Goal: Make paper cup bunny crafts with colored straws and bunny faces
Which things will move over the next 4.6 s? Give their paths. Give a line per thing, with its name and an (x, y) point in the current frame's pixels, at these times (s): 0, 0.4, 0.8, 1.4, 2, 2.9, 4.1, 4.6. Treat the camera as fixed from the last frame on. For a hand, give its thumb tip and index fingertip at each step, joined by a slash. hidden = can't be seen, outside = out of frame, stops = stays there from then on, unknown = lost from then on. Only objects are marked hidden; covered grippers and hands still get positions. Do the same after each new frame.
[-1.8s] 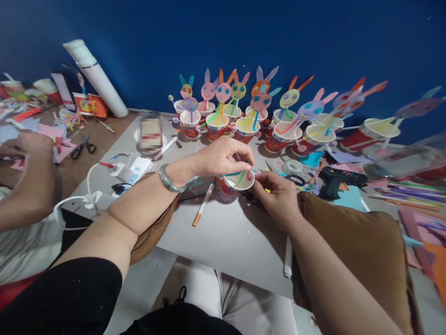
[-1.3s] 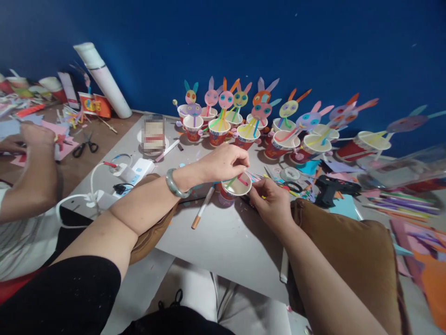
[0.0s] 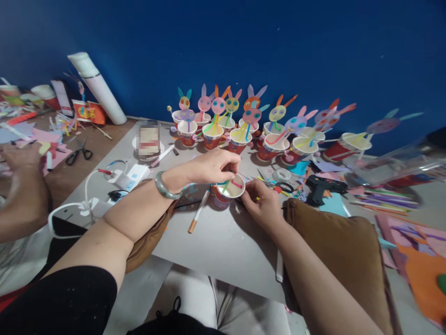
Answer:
red paper cup with blue, green and pink straws: (226, 191) (227, 191) (228, 190) (238, 188) (248, 183) (251, 181) (251, 179) (248, 177)
left hand: (229, 176)/(230, 177) (230, 179)/(232, 177) (230, 180)/(230, 177) (241, 178)/(239, 175) (249, 178)/(246, 177) (250, 173)/(247, 176) (250, 176)/(246, 178) (249, 172)/(246, 171)
right hand: (241, 190)/(243, 192) (240, 190)/(243, 193) (231, 201)/(235, 184) (232, 195)/(239, 181) (234, 193)/(249, 170) (238, 191)/(247, 169) (237, 191)/(249, 173) (236, 190)/(246, 173)

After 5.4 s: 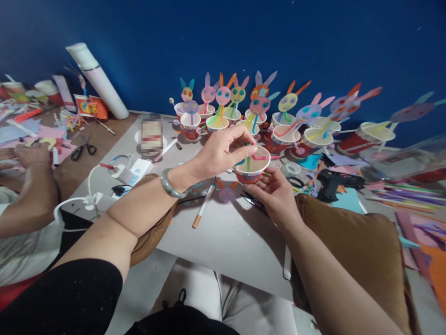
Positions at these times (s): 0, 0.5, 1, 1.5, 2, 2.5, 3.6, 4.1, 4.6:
red paper cup with blue, green and pink straws: (251, 167) (248, 165) (249, 167) (248, 167) (248, 168) (248, 168) (260, 164) (256, 164) (253, 170)
left hand: (258, 148)/(253, 148) (251, 137)/(249, 141) (252, 137)/(245, 139) (252, 136)/(246, 137) (254, 144)/(246, 138) (258, 143)/(248, 141) (264, 126)/(259, 147) (269, 146)/(256, 147) (273, 157)/(259, 156)
right hand: (244, 185)/(255, 168) (246, 182)/(256, 169) (245, 185)/(253, 172) (245, 185)/(255, 171) (247, 186)/(256, 171) (246, 186)/(256, 172) (253, 181)/(263, 170) (250, 182)/(258, 172) (245, 187)/(255, 168)

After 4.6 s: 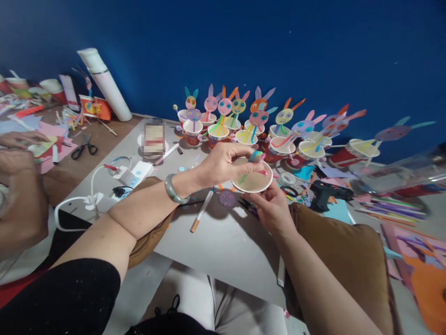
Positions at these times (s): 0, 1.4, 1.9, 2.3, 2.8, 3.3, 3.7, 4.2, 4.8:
red paper cup with blue, green and pink straws: (252, 179) (251, 174) (253, 175) (255, 173) (265, 168) (247, 177) stops
left hand: (271, 168)/(258, 165) (268, 162)/(260, 163) (272, 154)/(261, 161) unknown
right hand: (244, 194)/(253, 176) (253, 189)/(257, 181) (254, 186)/(254, 187) (254, 186)/(254, 190) (260, 183)/(260, 188) (250, 188)/(251, 193) (246, 190)/(248, 194) stops

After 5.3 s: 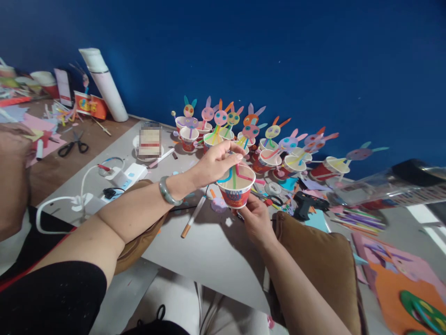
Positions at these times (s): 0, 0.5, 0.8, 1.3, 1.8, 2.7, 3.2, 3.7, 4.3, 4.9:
red paper cup with blue, green and pink straws: (236, 187) (235, 188) (238, 185) (251, 179) (261, 178) (245, 187) stops
left hand: (242, 155)/(242, 154) (242, 155)/(246, 155) (252, 149)/(246, 159) (243, 140)/(247, 153) (248, 169)/(248, 153) (249, 164)/(250, 162) (248, 168)/(241, 163) (241, 167)/(236, 164) stops
right hand: (230, 199)/(234, 204) (229, 200)/(233, 206) (234, 196)/(237, 203) (243, 192)/(244, 198) (249, 190)/(250, 197) (237, 197)/(239, 203) stops

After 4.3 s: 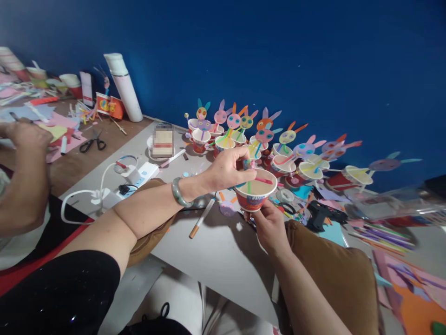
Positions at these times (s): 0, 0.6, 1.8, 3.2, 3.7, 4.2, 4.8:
red paper cup with blue, green and pink straws: (255, 190) (256, 189) (255, 189) (270, 186) (270, 187) (277, 184) (278, 185)
left hand: (253, 173)/(247, 169) (253, 172)/(249, 165) (262, 170)/(252, 160) (275, 164)/(264, 158) (274, 197)/(270, 160) (270, 201)/(267, 165) (271, 222)/(275, 197)
right hand: (246, 201)/(247, 208) (247, 199)/(248, 208) (251, 200)/(252, 208) (258, 199)/(255, 203) (259, 199)/(254, 203) (263, 198)/(259, 201) (263, 199)/(259, 201)

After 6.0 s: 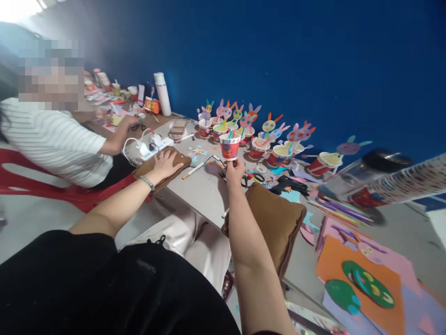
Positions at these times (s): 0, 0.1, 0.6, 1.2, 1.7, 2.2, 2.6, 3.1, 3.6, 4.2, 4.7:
left hand: (181, 163)/(175, 153) (182, 162)/(176, 152) (180, 161)/(176, 151) (179, 154)/(179, 157) (219, 163)/(220, 159) (225, 162)/(229, 158) (223, 152)/(228, 152) (222, 151)/(231, 146) (219, 144)/(231, 145) (220, 142)/(230, 147) (223, 144)/(231, 153)
right hand: (228, 157)/(228, 161) (226, 158)/(227, 162) (225, 160)/(226, 164) (227, 160)/(230, 165) (226, 158)/(229, 164) (224, 157)/(228, 164) (222, 156)/(226, 164) (221, 156)/(224, 164) (220, 156)/(223, 164) (225, 159)/(230, 162) (249, 150)/(258, 149)

